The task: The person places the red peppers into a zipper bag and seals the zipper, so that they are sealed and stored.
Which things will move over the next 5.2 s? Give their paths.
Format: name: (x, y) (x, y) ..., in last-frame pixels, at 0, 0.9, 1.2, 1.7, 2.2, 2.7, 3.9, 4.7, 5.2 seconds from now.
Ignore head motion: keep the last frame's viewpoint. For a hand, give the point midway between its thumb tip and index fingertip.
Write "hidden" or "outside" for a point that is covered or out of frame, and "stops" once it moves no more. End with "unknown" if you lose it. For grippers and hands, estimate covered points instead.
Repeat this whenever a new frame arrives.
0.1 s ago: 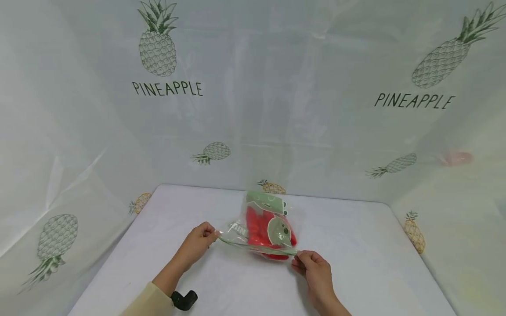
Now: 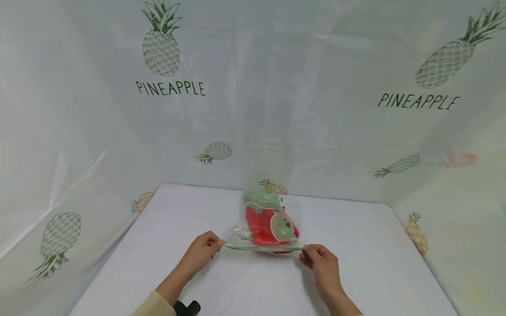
clear zipper bag with green print holding red peppers: (267, 226) (274, 231) stops
left hand: (222, 248) (232, 267) (232, 263) (238, 268) (239, 268) (245, 269) (246, 270) (241, 265) (237, 263)
right hand: (307, 252) (319, 268) (321, 270) (325, 268) (316, 265) (264, 269) (247, 270) (255, 268) (259, 267)

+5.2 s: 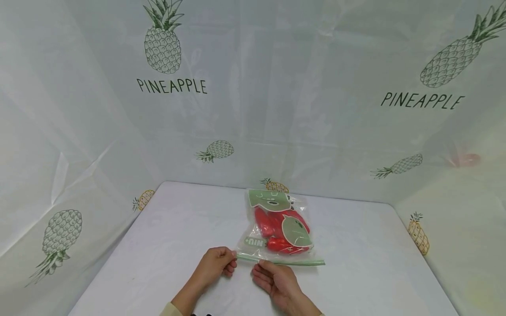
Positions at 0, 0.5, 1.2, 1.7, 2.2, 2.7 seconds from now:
right hand: (259, 266) (265, 266) (280, 266) (292, 269) (304, 270) (311, 272)

